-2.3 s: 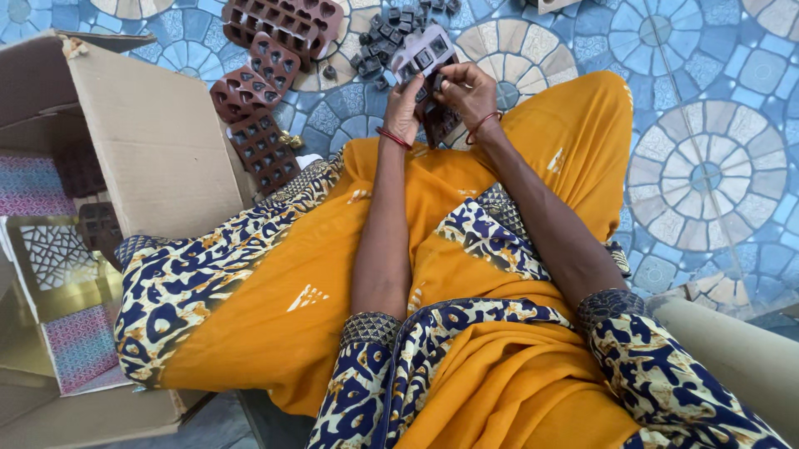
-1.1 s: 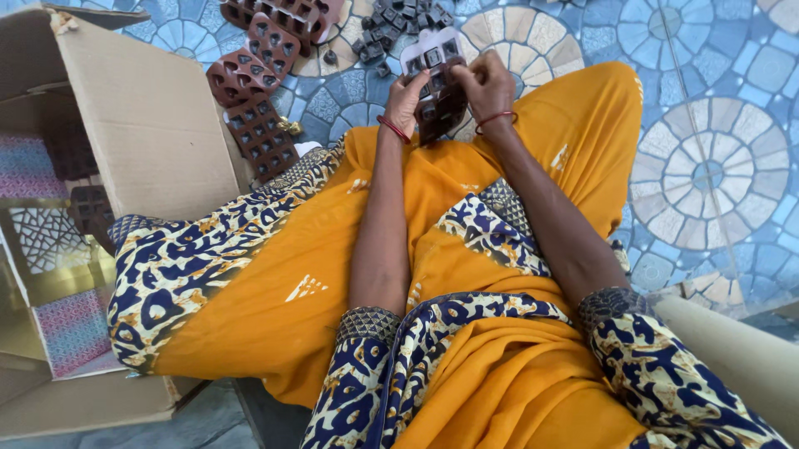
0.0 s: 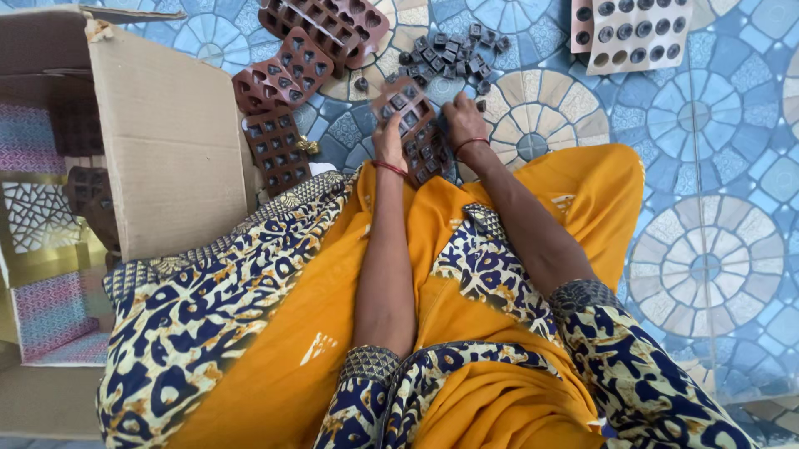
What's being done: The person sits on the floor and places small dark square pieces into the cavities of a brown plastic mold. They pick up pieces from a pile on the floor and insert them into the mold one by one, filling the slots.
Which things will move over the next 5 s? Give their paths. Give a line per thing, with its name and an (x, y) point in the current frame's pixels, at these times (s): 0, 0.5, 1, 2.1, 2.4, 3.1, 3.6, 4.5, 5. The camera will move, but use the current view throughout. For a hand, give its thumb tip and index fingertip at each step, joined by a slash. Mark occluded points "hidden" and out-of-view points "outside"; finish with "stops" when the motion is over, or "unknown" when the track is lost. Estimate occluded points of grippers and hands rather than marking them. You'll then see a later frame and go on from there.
brown square-cavity mold: (413, 128) (437, 120) (451, 133) (459, 133) (458, 134) (447, 94) (457, 111) (476, 119) (477, 122)
small dark square piece: hidden (464, 108) (477, 122) hidden hidden hidden hidden hidden hidden
left hand: (398, 112)/(394, 106) (427, 115)/(429, 109) (441, 128)/(446, 120) (449, 119)/(452, 114) (438, 113)/(444, 106) (400, 90)/(420, 78) (407, 93)/(424, 83) (431, 106)/(442, 92) (422, 110)/(423, 93)
right hand: (451, 117)/(446, 113) (467, 111)/(468, 102) (471, 135)/(480, 119) (482, 132)/(479, 129) (485, 130)/(481, 123) (514, 122)/(471, 136) (501, 135)/(484, 118) (490, 136)/(502, 117) (502, 131)/(508, 117)

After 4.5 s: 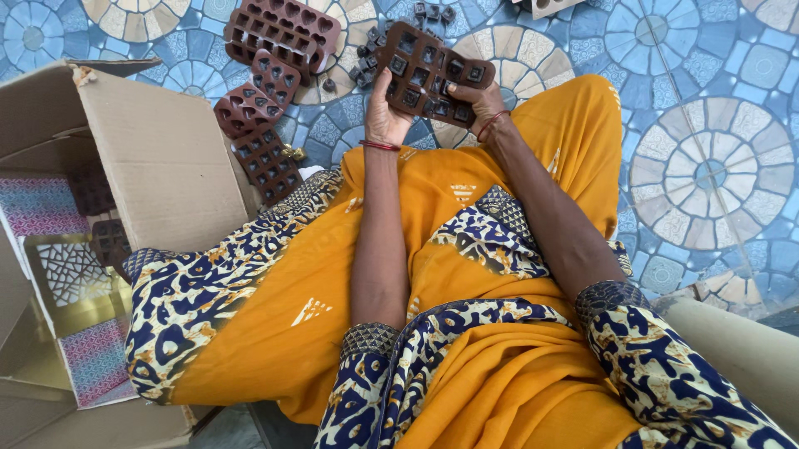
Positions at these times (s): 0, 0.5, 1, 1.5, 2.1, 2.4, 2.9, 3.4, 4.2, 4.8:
brown square-cavity mold: (433, 77) (435, 80) (437, 86) (542, 31) (641, 84) (637, 76) (659, 74) (659, 69) outside outside
left hand: (386, 73)/(396, 59) (380, 79)/(379, 65) (386, 81)/(386, 72) (391, 100)/(395, 96) (381, 110)/(384, 109) (383, 114)/(384, 113) (385, 119)/(386, 118) (388, 120)/(389, 117) (395, 116)/(397, 114) (409, 88)/(412, 90)
right hand: (450, 89)/(458, 70) (460, 83)/(464, 69) (474, 68)/(474, 62) (543, 17)/outside (677, 107)/(690, 106) (659, 99)/(664, 97) (642, 99)/(644, 95) (632, 125)/(658, 102) (651, 27)/(681, 27) outside

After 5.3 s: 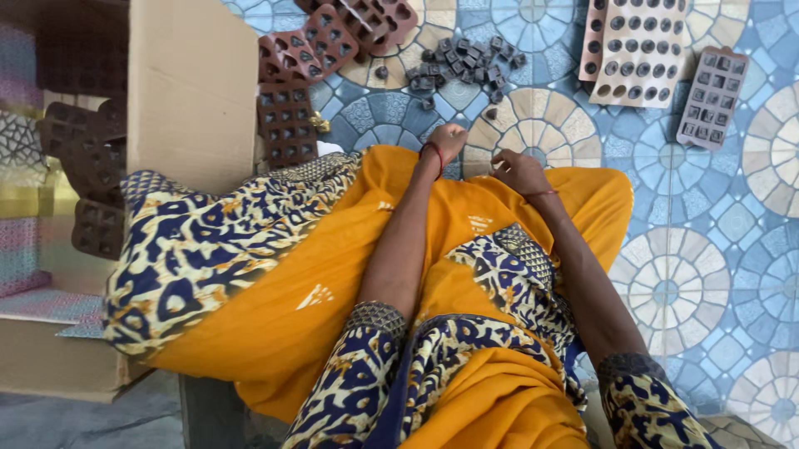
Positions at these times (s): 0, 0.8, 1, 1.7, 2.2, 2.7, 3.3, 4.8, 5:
brown square-cavity mold: (356, 15) (313, 29) (323, 28) (377, 74) (520, 182) (472, 174) (417, 141) (458, 163) (465, 167)
reddish-brown heart-cavity mold: (307, 50) (307, 50) (293, 72) (324, 97) stops
left hand: (470, 128)/(465, 130) (337, 73)/(350, 69) (339, 63)/(346, 66) (402, 114)/(402, 108) (489, 192)/(493, 176) (465, 146)/(475, 145) (410, 134)/(417, 133) (449, 150)/(454, 147) (456, 152)/(463, 149)
right hand: (493, 172)/(495, 163) (483, 181)/(485, 175) (486, 185)/(487, 177) (484, 176)/(484, 172) (522, 174)/(523, 151) (484, 177)/(479, 164) (486, 163)/(477, 149) (491, 163)/(487, 149) (495, 163)/(494, 153)

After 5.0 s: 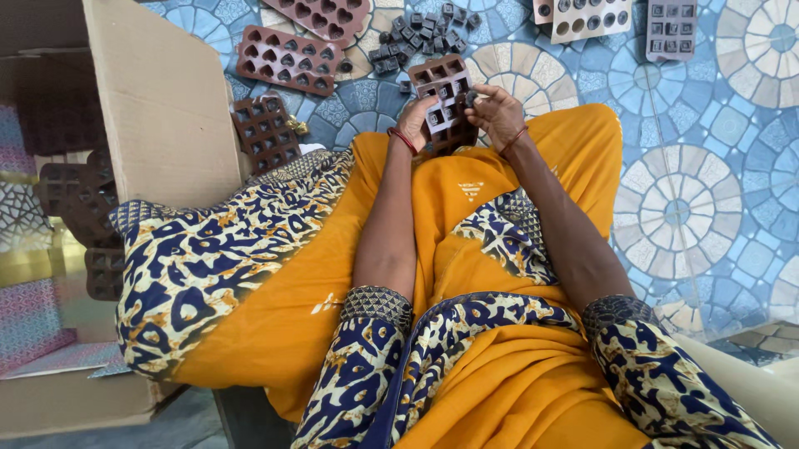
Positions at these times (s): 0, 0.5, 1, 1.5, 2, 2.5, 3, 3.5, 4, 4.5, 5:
brown square-cavity mold: (444, 104) (458, 109) (460, 114) (462, 113) (424, 96) (421, 94) (413, 102) (374, 94) (391, 107) (422, 100) (438, 109)
small dark square piece: hidden hidden hidden hidden hidden hidden hidden hidden (440, 95) (464, 82) (465, 94)
left hand: (436, 96)/(443, 93) (451, 110)/(457, 100) (449, 118)/(460, 104) (448, 117)/(458, 106) (412, 83)/(415, 77) (420, 91)/(422, 83) (399, 85)/(403, 83) (346, 89)/(358, 79) (370, 88)/(382, 83) (411, 86)/(420, 82) (430, 94)/(441, 91)
right hand: (478, 102)/(476, 91) (485, 100)/(490, 97) (483, 109)/(491, 97) (476, 110)/(481, 96) (469, 109)/(470, 108) (438, 78)/(444, 79) (466, 84)/(468, 81) (412, 97)/(396, 75) (436, 103)/(439, 89) (470, 90)/(469, 72) (467, 95)/(470, 85)

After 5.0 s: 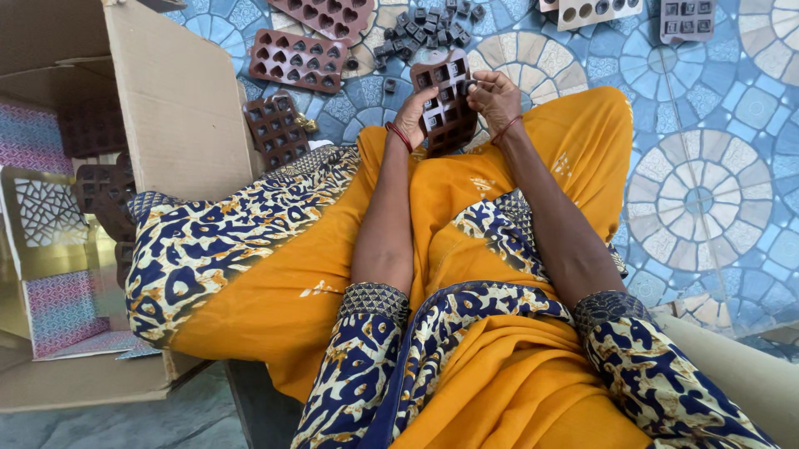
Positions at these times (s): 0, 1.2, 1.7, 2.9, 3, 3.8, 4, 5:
brown square-cavity mold: (444, 102) (446, 108) (420, 109) (400, 111) (411, 109) (446, 102) (448, 102) (455, 108)
small dark square piece: hidden hidden hidden (448, 95) (450, 83) (468, 85) (453, 93) hidden
left hand: (435, 88)/(447, 85) (438, 88)/(447, 88) (405, 90)/(412, 87) (381, 94)/(388, 93) (395, 94)/(405, 91) (430, 89)/(441, 86) (435, 91)/(444, 89) (445, 95)/(453, 96)
right hand: (473, 88)/(476, 77) (464, 96)/(475, 86) (467, 91)/(472, 92) (448, 104)/(446, 89) (447, 94)/(449, 78) (465, 95)/(470, 80) (456, 102)/(463, 88) (461, 103)/(468, 103)

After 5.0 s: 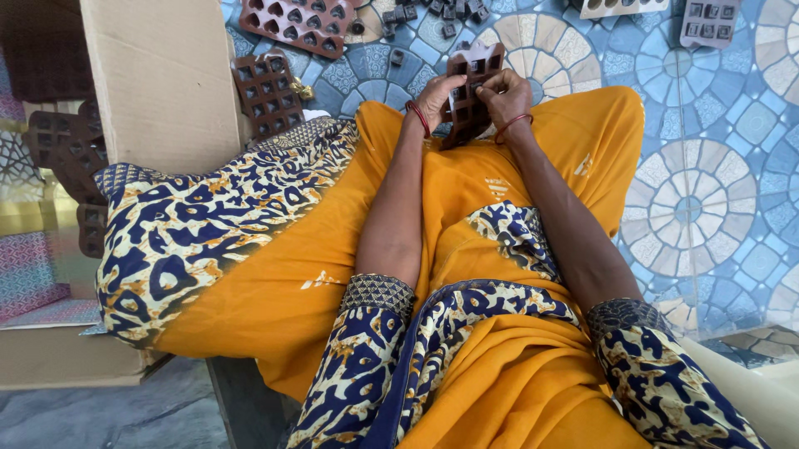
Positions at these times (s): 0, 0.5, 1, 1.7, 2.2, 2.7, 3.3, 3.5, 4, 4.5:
brown square-cavity mold: (472, 94) (445, 95) (482, 84) (482, 103) (455, 83) (463, 89) (472, 87) (470, 90) (471, 100) (441, 95)
small dark square piece: hidden hidden hidden hidden (499, 60) (465, 79) (465, 81) (462, 84) hidden hidden
left hand: (464, 78)/(471, 79) (435, 63)/(439, 69) (470, 71)/(472, 76) (470, 83)/(470, 88) (446, 57)/(454, 59) (445, 63)/(457, 66) (455, 61)/(467, 68) (457, 67)/(467, 71) (462, 78)/(468, 81) (416, 64)/(424, 71)
right hand: (479, 89)/(487, 89) (486, 54)/(489, 50) (412, 75)/(401, 60) (410, 96)/(404, 84) (500, 63)/(503, 46) (470, 84)/(474, 78) (471, 83)/(475, 82) (463, 88)/(471, 86) (467, 97)/(478, 95) (480, 65)/(485, 67)

